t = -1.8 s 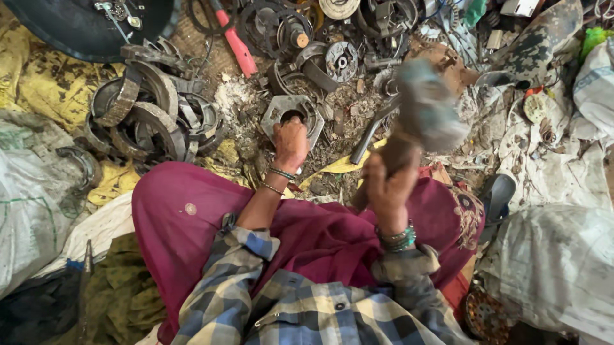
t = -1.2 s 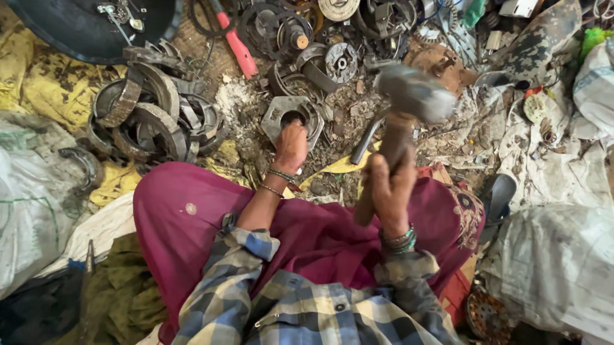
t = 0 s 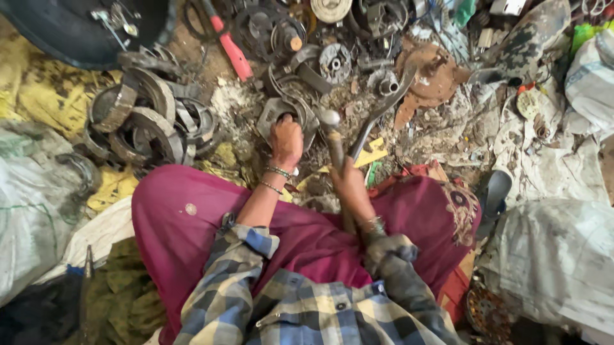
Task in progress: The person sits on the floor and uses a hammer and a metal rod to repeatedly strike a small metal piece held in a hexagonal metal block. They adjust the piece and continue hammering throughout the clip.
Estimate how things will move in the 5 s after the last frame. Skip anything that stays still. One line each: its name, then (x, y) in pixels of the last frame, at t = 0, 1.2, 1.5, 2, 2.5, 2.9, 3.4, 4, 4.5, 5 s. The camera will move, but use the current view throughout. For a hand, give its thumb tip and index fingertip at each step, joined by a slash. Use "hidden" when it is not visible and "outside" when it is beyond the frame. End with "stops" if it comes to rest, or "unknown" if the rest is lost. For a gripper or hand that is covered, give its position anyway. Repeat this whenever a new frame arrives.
wooden-handled hammer: (337, 153) (404, 141) (332, 150) (410, 136) (347, 145) (389, 138) (364, 141) (388, 166) (381, 174) (379, 166)
small curved metal piece: (287, 116) (288, 115) (286, 114) (287, 115) (288, 115) (287, 113) (287, 113) (298, 116) (271, 115) (264, 107)
left hand: (300, 133)/(298, 133) (303, 133)/(300, 130) (298, 130)/(296, 129) (298, 130)/(300, 126) (307, 127)/(303, 129) (306, 129)/(302, 129) (304, 132)/(301, 126) (308, 123)/(299, 113) (276, 115)/(274, 114) (282, 119)/(269, 104)
right hand: (330, 163)/(340, 156) (386, 157)/(398, 142) (331, 159)/(342, 151) (388, 152)/(399, 136) (344, 158)/(349, 154) (365, 152)/(379, 134) (355, 151)/(359, 150) (385, 153)/(386, 156) (368, 150)/(391, 139) (359, 139)/(365, 129)

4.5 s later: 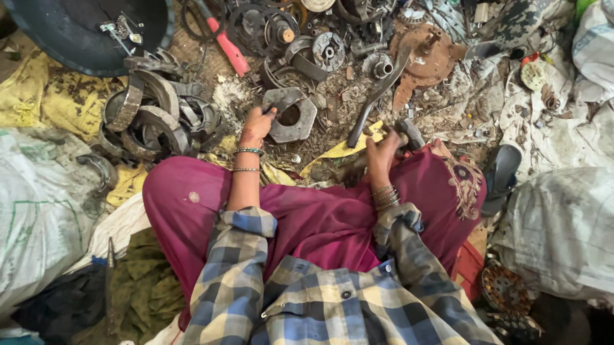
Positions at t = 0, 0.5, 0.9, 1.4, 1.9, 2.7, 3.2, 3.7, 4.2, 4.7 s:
wooden-handled hammer: (380, 156) (373, 146) stops
long curved metal blade: (379, 90) (379, 90) (381, 77) (378, 77) (380, 79) (338, 61) (367, 72) (371, 53) (380, 47) (328, 72)
small curved metal piece: (272, 110) (263, 102) (270, 100) (278, 102) (279, 104) (288, 116) (292, 119) (295, 123) (294, 122) (286, 105)
left hand: (276, 110)/(276, 110) (281, 111)/(268, 98) (281, 115)/(270, 96) (278, 112)/(271, 104) (278, 113)/(271, 104) (290, 126)/(280, 123) (292, 126)/(285, 123) (290, 127)/(288, 126) (288, 129)/(287, 126) (282, 112)/(280, 112)
right hand: (369, 138)/(391, 124) (359, 126)/(365, 117) (351, 126)/(368, 123) (360, 118)/(363, 122) (366, 121)/(367, 120) (335, 150)/(340, 142) (338, 150)/(344, 146) (345, 141)/(350, 134) (349, 140)/(352, 135) (332, 149)/(338, 141)

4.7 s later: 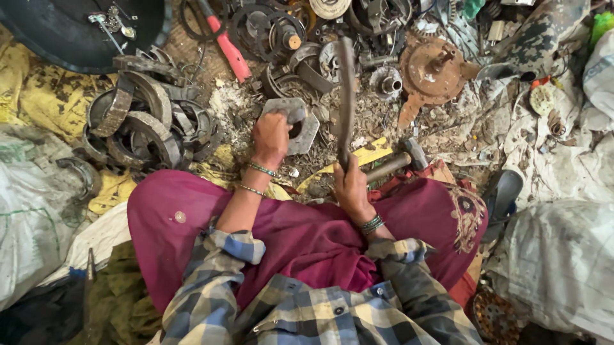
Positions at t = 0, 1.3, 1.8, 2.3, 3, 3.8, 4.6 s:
long curved metal blade: (347, 105) (324, 103) (358, 97) (370, 90) (312, 114) (430, 87) (311, 113)
small curved metal piece: (292, 116) (284, 106) (283, 108) (282, 107) (284, 110) stops
left hand: (287, 123)/(284, 123) (281, 114)/(275, 116) stops
right hand: (337, 167)/(344, 158) (327, 162)/(331, 162) (331, 159)/(336, 160) (338, 150)/(341, 149) (316, 169)/(326, 159) (350, 159)/(357, 154) (318, 169)/(327, 157)

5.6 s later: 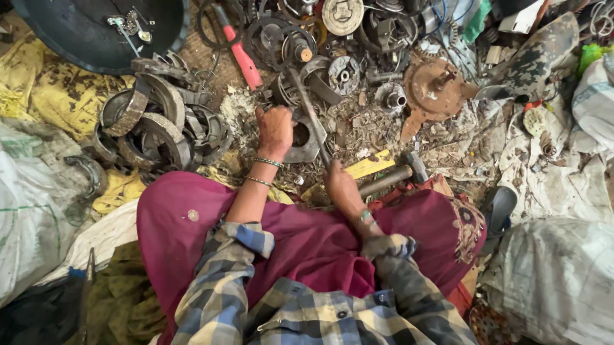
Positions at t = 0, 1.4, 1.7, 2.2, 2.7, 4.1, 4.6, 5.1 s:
long curved metal blade: (311, 115) (416, 92) (332, 111) (321, 114) (315, 111) (352, 94) (324, 130) (327, 147)
small curved metal piece: (296, 114) (300, 111) (300, 114) (299, 113) (299, 111) (309, 129) (308, 135) (304, 137)
left hand: (292, 119)/(290, 120) (293, 117)/(289, 120) (292, 116)/(288, 119) (290, 115)/(289, 119) (298, 111)/(297, 115) (301, 132)/(303, 127) (302, 140)/(303, 133) (302, 145)/(297, 141)
right hand: (325, 170)/(334, 167) (353, 164)/(363, 156) (331, 166)/(340, 163) (324, 167)/(335, 158) (330, 165)/(337, 160) (342, 158)/(352, 155) (332, 174)/(342, 172) (329, 187)/(339, 184)

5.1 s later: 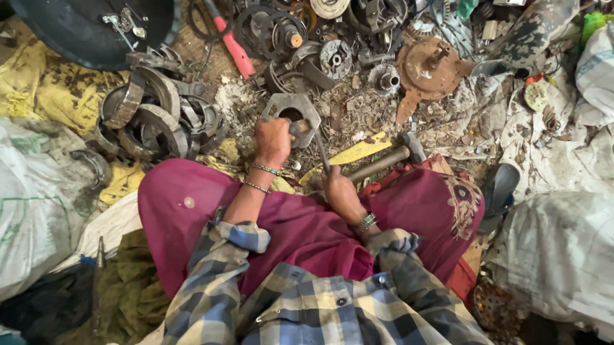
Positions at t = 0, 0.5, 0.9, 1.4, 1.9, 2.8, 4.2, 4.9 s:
long curved metal blade: (319, 136) (323, 126) (320, 128) (309, 116) (314, 108) (374, 89) (323, 87) (372, 97)
small curved metal piece: (296, 127) (294, 124) (285, 102) (284, 104) (286, 103) (290, 103) stops
left hand: (295, 134)/(290, 131) (288, 133)/(282, 125) (281, 116)/(274, 100) (281, 117)/(275, 106) (280, 117)/(276, 108) (278, 104)/(278, 111) stops
right hand: (324, 176)/(333, 172) (327, 176)/(336, 175) (326, 181)/(333, 173) (322, 173)/(329, 163) (320, 161)/(328, 156) (336, 149)/(341, 145) (330, 155)/(340, 145) (340, 151)/(349, 148)

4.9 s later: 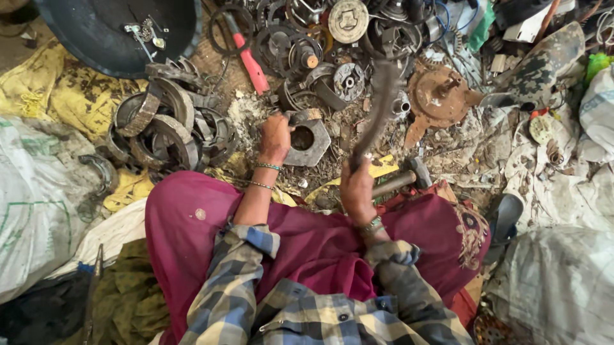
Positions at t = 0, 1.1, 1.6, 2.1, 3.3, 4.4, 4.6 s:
long curved metal blade: (379, 115) (328, 114) (319, 110) (332, 107) (354, 124) (343, 125) (342, 125)
small curved metal piece: (301, 116) (298, 118) (299, 119) (299, 117) (311, 117) (283, 107) (284, 107)
left hand: (288, 117)/(288, 123) (286, 124)/(283, 123) (288, 126)/(286, 128) (289, 125)/(286, 126) (308, 135)/(303, 117) (274, 100)/(275, 98) (274, 100)/(275, 99)
right hand: (346, 165)/(355, 162) (334, 174)/(345, 165) (330, 173)/(340, 166) (334, 169)/(344, 163) (345, 170)/(353, 171) (334, 172)/(341, 171) (333, 172)/(340, 172)

